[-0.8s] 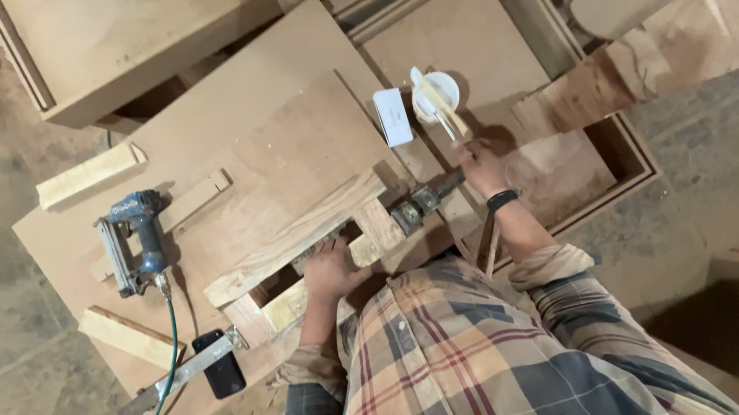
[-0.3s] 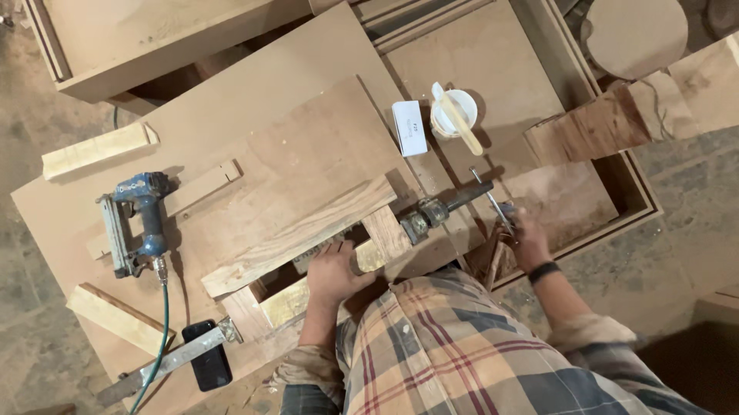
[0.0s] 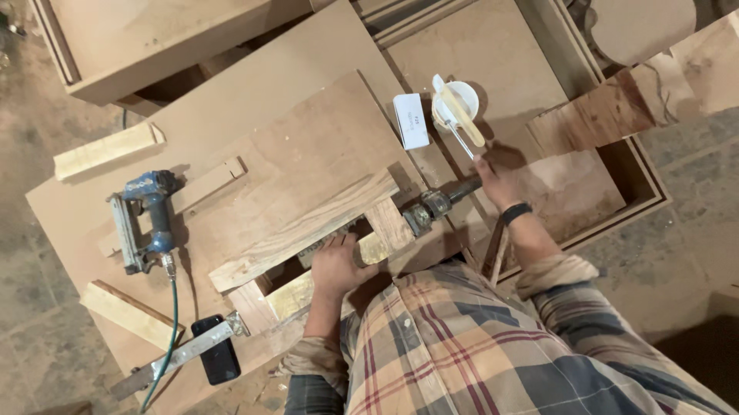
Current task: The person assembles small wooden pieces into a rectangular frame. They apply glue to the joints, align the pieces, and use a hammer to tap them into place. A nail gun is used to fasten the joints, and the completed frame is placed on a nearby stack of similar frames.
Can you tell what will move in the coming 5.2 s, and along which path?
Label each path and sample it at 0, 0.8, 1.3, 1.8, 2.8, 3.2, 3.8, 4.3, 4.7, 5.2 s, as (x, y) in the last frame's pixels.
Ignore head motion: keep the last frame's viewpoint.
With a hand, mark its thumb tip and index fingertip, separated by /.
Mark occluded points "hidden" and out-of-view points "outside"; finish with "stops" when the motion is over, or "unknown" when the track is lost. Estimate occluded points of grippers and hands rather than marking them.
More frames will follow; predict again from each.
wooden frame piece with two end blocks: (309, 285) (310, 280) (313, 279) (312, 280) (173, 349) outside outside outside outside outside
long metal bar clamp: (427, 209) (429, 203) (428, 205) (408, 186) (408, 186) (408, 186) (408, 186) (408, 186) (408, 186) hidden
dark wooden strip with pale block: hidden hidden hidden hidden (272, 211) (288, 185) (211, 329) hidden hidden hidden
left hand: (381, 264)/(354, 247) (385, 260)/(356, 248) (378, 261)/(356, 247) (385, 261)/(356, 247) (154, 327)/(162, 328) outside outside outside outside outside
right hand: (474, 156)/(477, 164) (497, 162)/(479, 176) (499, 178)/(493, 176) (473, 219)/(466, 216) (294, 235)/(307, 190) (287, 197)/(277, 167) outside outside outside outside

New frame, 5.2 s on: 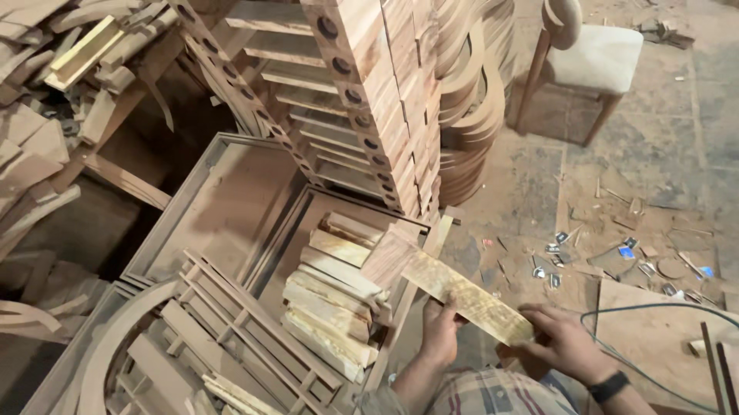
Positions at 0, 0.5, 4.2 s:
wooden frame piece with two end blocks: (456, 294) (488, 193) (425, 265)
left hand: (452, 292)/(459, 286) (508, 230)/(492, 204) (430, 270)/(425, 268)
right hand: (521, 344)/(520, 311) (511, 243)/(511, 212) (466, 267)/(467, 272)

